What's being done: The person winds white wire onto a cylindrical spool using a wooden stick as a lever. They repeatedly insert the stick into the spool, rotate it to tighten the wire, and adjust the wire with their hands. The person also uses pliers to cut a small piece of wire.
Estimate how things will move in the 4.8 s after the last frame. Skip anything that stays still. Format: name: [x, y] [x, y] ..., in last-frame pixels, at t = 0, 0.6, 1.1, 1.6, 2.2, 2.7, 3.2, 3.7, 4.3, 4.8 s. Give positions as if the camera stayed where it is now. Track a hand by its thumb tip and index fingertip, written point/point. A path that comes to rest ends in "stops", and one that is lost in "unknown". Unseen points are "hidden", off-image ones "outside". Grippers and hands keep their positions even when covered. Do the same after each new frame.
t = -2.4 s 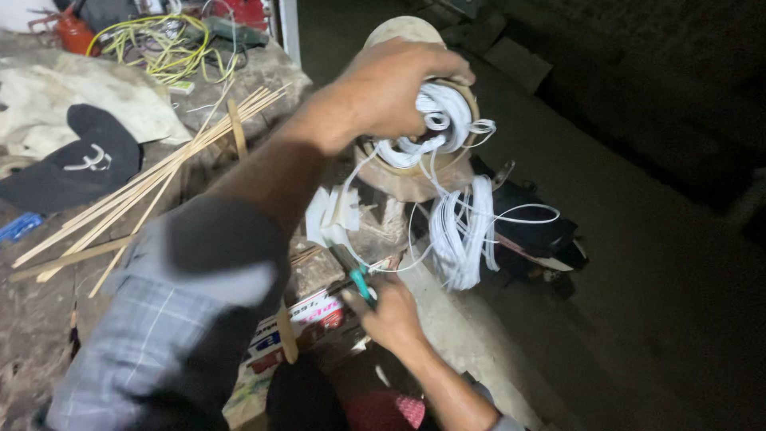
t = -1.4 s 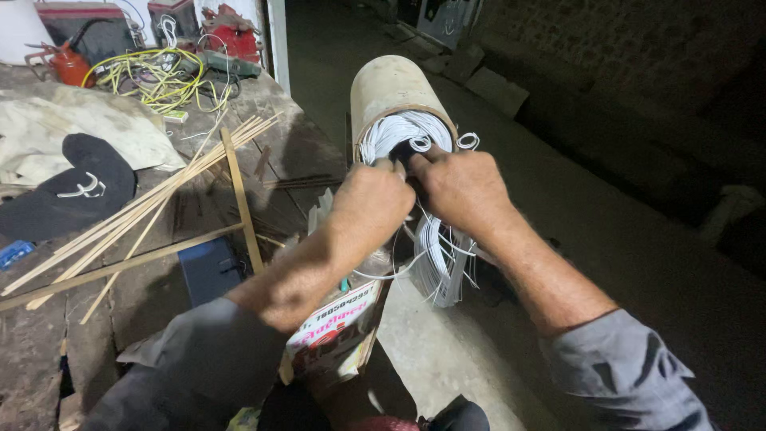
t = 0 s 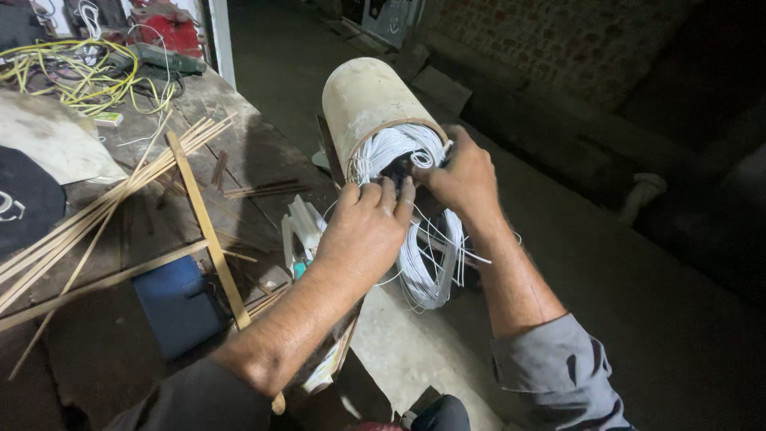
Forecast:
cylindrical motor stator with white windings: [383, 126] [380, 124] [382, 124] [396, 139] stops
long yellow wooden slat: [220, 263] [220, 263] [220, 263] [220, 263] [201, 261] [141, 265] [145, 216] [143, 278] stops
blue phone in flip case: [180, 305] [180, 305] [180, 305] [168, 300] [157, 295] [67, 326] [76, 319] stops
short thin bamboo strip: hidden hidden hidden hidden hidden hidden hidden [219, 199] [394, 290] [408, 294]
left hand: [391, 219]/[402, 180] [398, 228]/[402, 191] [388, 223]/[402, 183] [266, 245]/[256, 220] [229, 333]/[219, 313] [190, 282]/[178, 267] [196, 242]/[204, 238] [119, 219]/[137, 191] [322, 284]/[323, 272] [324, 299]/[319, 278]
right hand: [415, 172]/[443, 137] [416, 174]/[442, 153] [411, 173]/[438, 147] [562, 286]/[569, 270] [396, 413]/[394, 400] [398, 429]/[395, 420] outside [386, 397]/[378, 353] [438, 309]/[453, 300] [453, 299]/[463, 281]

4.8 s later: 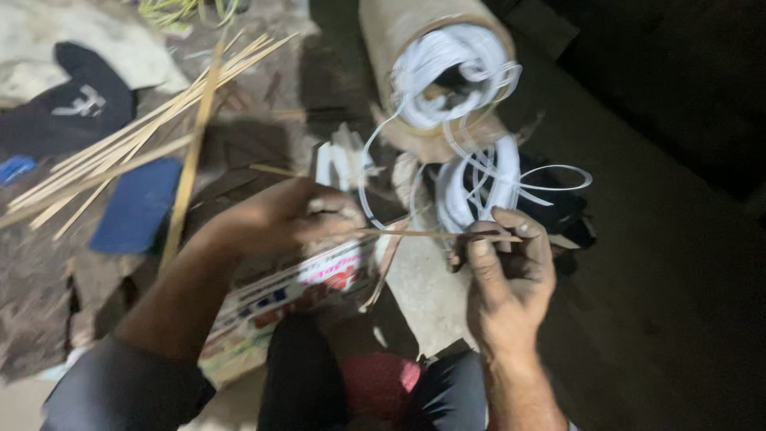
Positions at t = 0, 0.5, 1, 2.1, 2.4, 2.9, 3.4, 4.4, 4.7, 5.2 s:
short thin bamboo strip: [431, 235] [360, 229] hidden [464, 125] [459, 115] [447, 111] [450, 108] [426, 119] [430, 110] hidden
left hand: [345, 226]/[347, 206] [273, 229]/[260, 222] [266, 226]/[263, 221] [410, 201]/[410, 175] [415, 194]/[427, 141] [426, 178]/[428, 152] [431, 174]/[432, 150] [427, 233]/[426, 221] [401, 223]/[393, 214] [434, 55]/[427, 9]
right hand: [476, 247]/[492, 230] [381, 259]/[377, 245] [341, 211]/[329, 181] [489, 158]/[500, 148] [483, 147]/[493, 139] [468, 135]/[476, 127] [470, 132]/[475, 119] [443, 145]/[442, 127] [436, 136]/[439, 122] [425, 140]/[435, 127]

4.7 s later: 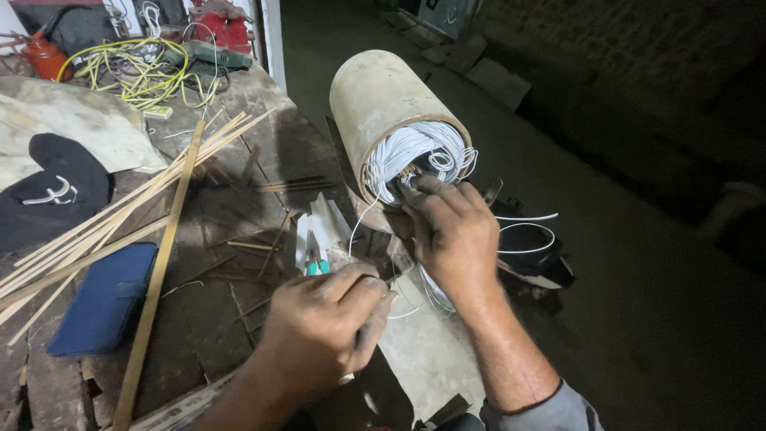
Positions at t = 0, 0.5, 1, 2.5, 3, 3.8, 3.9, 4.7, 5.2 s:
flat brown wooden stick: [84, 262] [84, 262] [84, 262] [84, 262] [81, 261] [140, 224] [198, 220] [390, 266] [549, 315]
left hand: [383, 304]/[374, 296] [402, 149]/[392, 111] [414, 167]/[422, 106] [130, 281]/[121, 253] [100, 293]/[86, 281] [86, 288]/[83, 274] [124, 299]/[126, 285] [386, 369]/[385, 347] [410, 247]/[380, 178]
right hand: [411, 211]/[413, 200] [401, 215]/[409, 203] [407, 216]/[411, 206] [451, 238]/[451, 227] [482, 338]/[483, 332] [424, 351]/[426, 344] [410, 357]/[410, 347] [368, 425]/[392, 394] outside/[677, 418]

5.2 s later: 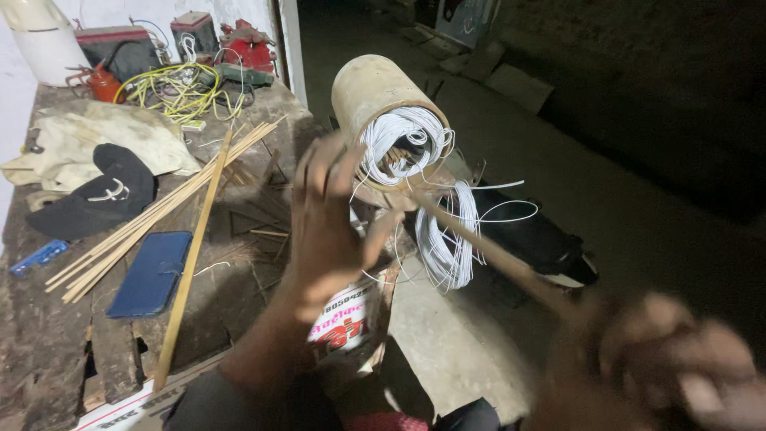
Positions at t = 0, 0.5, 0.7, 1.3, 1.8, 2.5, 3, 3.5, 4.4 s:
flat brown wooden stick: [527, 275] [533, 168] [523, 155] [505, 203] [478, 171] [514, 153] [517, 214] [480, 264] [474, 274]
left hand: [401, 220]/[367, 155] [389, 189]/[381, 113] [386, 183]/[368, 106] [390, 175]/[360, 102] [389, 179]/[356, 103] [383, 180]/[357, 107] [394, 183]/[352, 102] [395, 186]/[353, 105] [393, 188]/[358, 107]
right hand: [677, 360]/[626, 347] [623, 166]/[534, 159] [602, 134]/[517, 134] [580, 196]/[512, 181] [539, 147]/[477, 154] [589, 113]/[507, 130] [649, 216]/[557, 202] [663, 383]/[567, 326] [581, 324]/[565, 355]

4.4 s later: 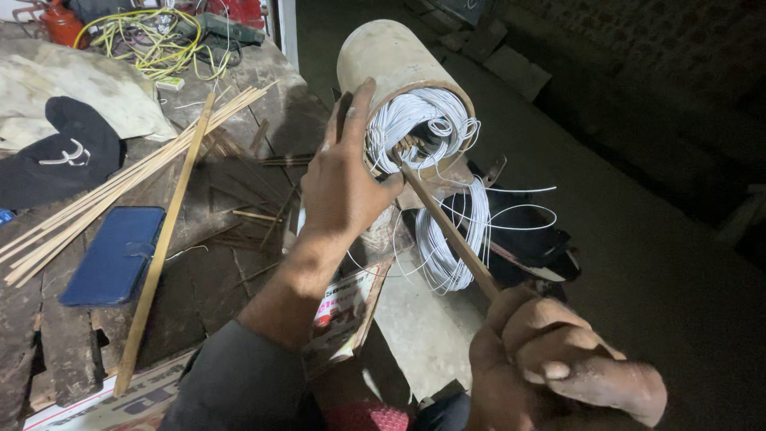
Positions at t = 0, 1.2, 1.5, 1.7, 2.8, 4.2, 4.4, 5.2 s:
flat brown wooden stick: [491, 287] [474, 283] [469, 273] [465, 267] [532, 321] [579, 223] [543, 222] [470, 182]
left hand: [399, 178]/[369, 81] [401, 179]/[367, 82] [402, 181]/[368, 80] [400, 183]/[364, 85] [395, 178]/[356, 81] [386, 177]/[351, 84] [385, 173]/[350, 82] [384, 173]/[343, 83]
right hand: [600, 347]/[580, 380] [604, 410]/[528, 335] [526, 369]/[526, 349] [522, 338]/[506, 324] [580, 355]/[587, 384] [759, 273]/[628, 236] [667, 259]/[573, 224] [506, 177]/[461, 157]

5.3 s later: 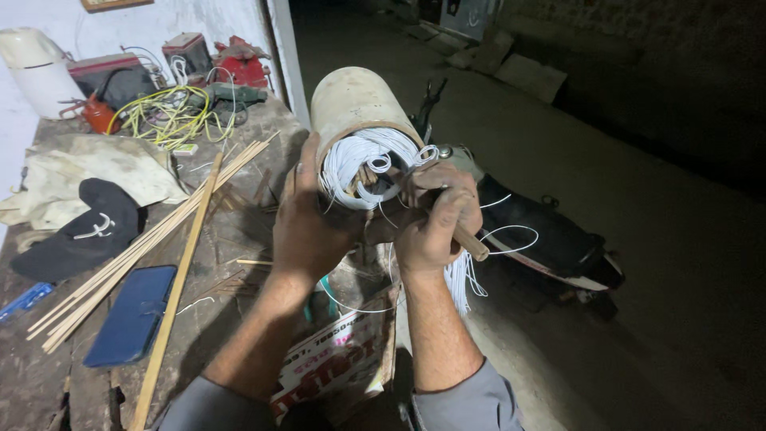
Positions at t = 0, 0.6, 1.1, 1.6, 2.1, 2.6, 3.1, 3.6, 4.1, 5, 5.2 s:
cylindrical motor stator with white windings: [363, 138] hidden hidden [339, 139] [348, 154] [376, 155] stops
coil of white wire: [458, 281] [458, 281] [458, 281] [445, 224] [369, 211] [301, 200] stops
flat brown wooden stick: [433, 210] [635, 387] outside outside [580, 384] [523, 385] [477, 340] [504, 331] [521, 327] [517, 308] [516, 321]
left hand: [361, 211]/[308, 140] outside/[654, 404] outside/[734, 379] [322, 233]/[306, 201] [386, 273]/[358, 252] [456, 282]/[438, 250] [449, 274]/[435, 224] [435, 281]/[427, 252] [425, 307]/[440, 256] [433, 289]/[437, 251] [440, 290]/[437, 249]
right hand: [460, 200]/[422, 186] outside outside outside outside outside outside/[536, 397] outside/[551, 429] outside/[566, 410] [684, 403]/[554, 379] outside/[580, 430]

